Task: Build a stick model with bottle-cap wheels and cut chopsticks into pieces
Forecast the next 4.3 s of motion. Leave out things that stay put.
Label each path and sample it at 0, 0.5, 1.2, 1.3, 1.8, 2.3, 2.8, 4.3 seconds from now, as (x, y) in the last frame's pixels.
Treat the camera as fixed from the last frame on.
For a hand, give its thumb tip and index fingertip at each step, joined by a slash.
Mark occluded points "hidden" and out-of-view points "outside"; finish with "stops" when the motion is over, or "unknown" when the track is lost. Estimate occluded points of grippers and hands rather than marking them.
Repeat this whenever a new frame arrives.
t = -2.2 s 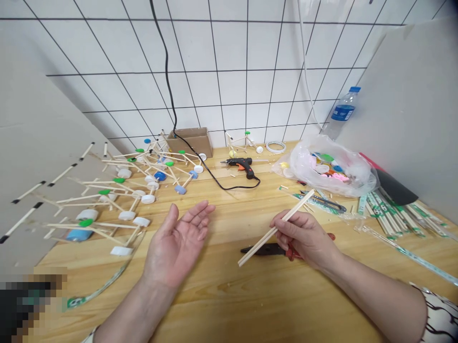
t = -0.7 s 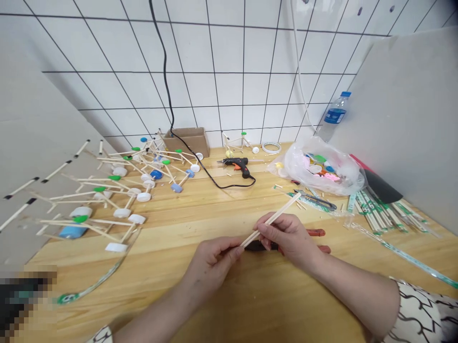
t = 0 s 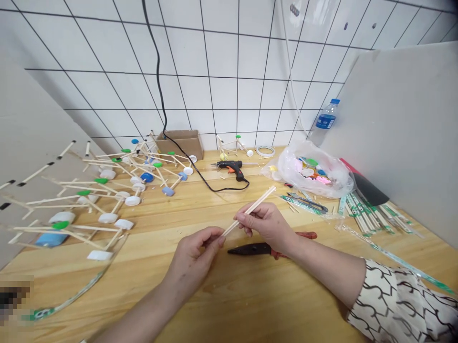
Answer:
pair of wooden chopsticks: (242, 218) (250, 209) (249, 207) (249, 206) (246, 207) (243, 207) (242, 210) (240, 211)
left hand: (225, 238)/(231, 239) (233, 225)/(233, 234) (227, 217)/(231, 226) (227, 218)/(230, 228) (226, 218)/(230, 225) (225, 218)/(228, 219) (229, 220)/(231, 220) (232, 220)/(233, 222)
right hand: (236, 216)/(240, 224) (253, 206)/(255, 206) (259, 200)/(258, 200) (258, 200)/(256, 201) (259, 198)/(256, 199) (260, 196)/(261, 198) (262, 196)/(262, 199) (284, 203)/(276, 204)

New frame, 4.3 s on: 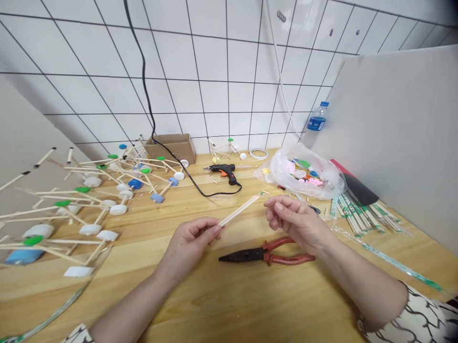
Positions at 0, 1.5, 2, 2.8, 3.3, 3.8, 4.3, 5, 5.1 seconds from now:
pair of wooden chopsticks: (230, 217) (239, 235) (238, 233) (228, 220) (218, 227) (227, 226) (245, 244) (245, 247) (245, 248)
left hand: (222, 227)/(224, 228) (233, 242)/(232, 249) (229, 240)/(229, 247) (215, 231)/(223, 222) (203, 209)/(208, 207) (220, 234)/(226, 252) (237, 250)/(237, 272) (239, 252)/(243, 271) (239, 252)/(241, 272)
right hand: (275, 208)/(267, 208) (273, 217)/(264, 220) (272, 216)/(262, 220) (258, 242)/(267, 260) (242, 256)/(250, 275) (241, 272)/(237, 278) (261, 228)/(249, 234) (259, 236)/(250, 242) (258, 236)/(251, 243)

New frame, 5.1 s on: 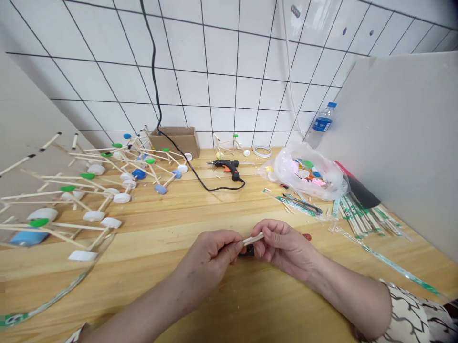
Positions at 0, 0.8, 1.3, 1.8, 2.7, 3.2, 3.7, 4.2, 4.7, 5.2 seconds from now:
left hand: (243, 245)/(244, 265) (243, 244)/(243, 263) (243, 243)/(240, 261) (243, 244)/(240, 262) (241, 242)/(238, 260) (241, 245)/(239, 263) (242, 240)/(234, 260) (242, 239)/(240, 257) (240, 238)/(236, 254) (242, 239)/(233, 257)
right hand: (263, 230)/(255, 237) (263, 231)/(255, 236) (261, 227)/(252, 234) (260, 232)/(253, 237) (261, 224)/(251, 234) (255, 240)/(257, 252) (261, 233)/(266, 253) (259, 232)/(264, 250) (265, 224)/(254, 228) (266, 226)/(258, 231)

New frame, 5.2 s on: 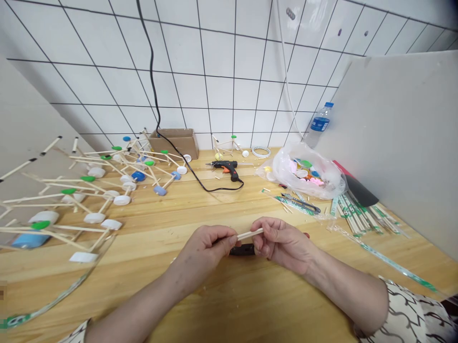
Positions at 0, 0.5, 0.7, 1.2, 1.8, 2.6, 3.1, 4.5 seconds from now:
pair of wooden chopsticks: (243, 235) (244, 235) (244, 235) (244, 234) (243, 234) (242, 234) (242, 233) (200, 194)
red-handled long-nose pliers: (251, 250) (251, 250) (251, 250) (251, 250) (251, 250) (251, 250) (251, 250) (258, 230)
left hand: (240, 238)/(231, 256) (239, 238)/(235, 256) (239, 238)/(238, 255) (240, 237)/(236, 256) (239, 237)/(237, 253) (239, 236)/(237, 255) (239, 236)/(239, 251) (202, 200)/(204, 204)
right hand: (263, 225)/(256, 230) (263, 224)/(256, 230) (263, 224)/(257, 230) (263, 223)/(255, 229) (261, 223)/(255, 230) (260, 222)/(254, 229) (255, 228)/(255, 232) (267, 240)/(272, 244)

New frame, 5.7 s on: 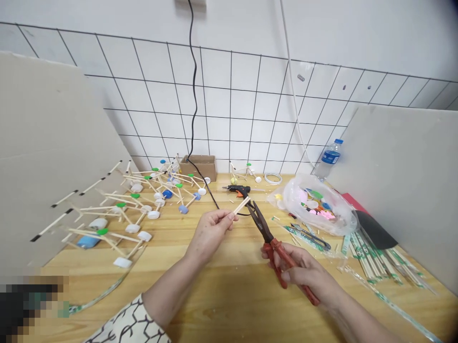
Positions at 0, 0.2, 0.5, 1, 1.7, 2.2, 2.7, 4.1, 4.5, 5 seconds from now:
pair of wooden chopsticks: (239, 208) (243, 215) (248, 226) (254, 232) stops
left hand: (237, 214)/(239, 221) (242, 219)/(243, 226) (248, 226)/(250, 236) (252, 234)/(254, 245) (252, 234)/(253, 246) (251, 235)/(254, 247) (250, 235)/(252, 247) (253, 234)/(254, 248) (252, 235)/(255, 245) (252, 234)/(255, 244)
right hand: (284, 280)/(272, 260) (287, 281)/(276, 266) (282, 281)/(276, 268) (279, 279)/(275, 270) (279, 277)/(274, 269) (280, 273)/(280, 268) (269, 272)/(266, 256) (275, 271)/(270, 265) stops

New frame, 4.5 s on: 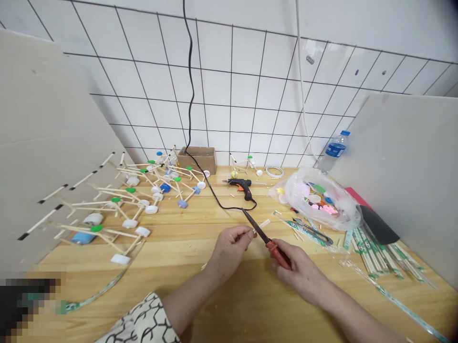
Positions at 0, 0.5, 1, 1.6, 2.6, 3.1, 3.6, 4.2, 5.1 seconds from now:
right hand: (277, 267)/(272, 260) (277, 268)/(274, 263) (279, 269)/(276, 263) (279, 270)/(276, 263) (276, 273)/(276, 267) (274, 272)/(277, 269) (272, 270)/(278, 266) stops

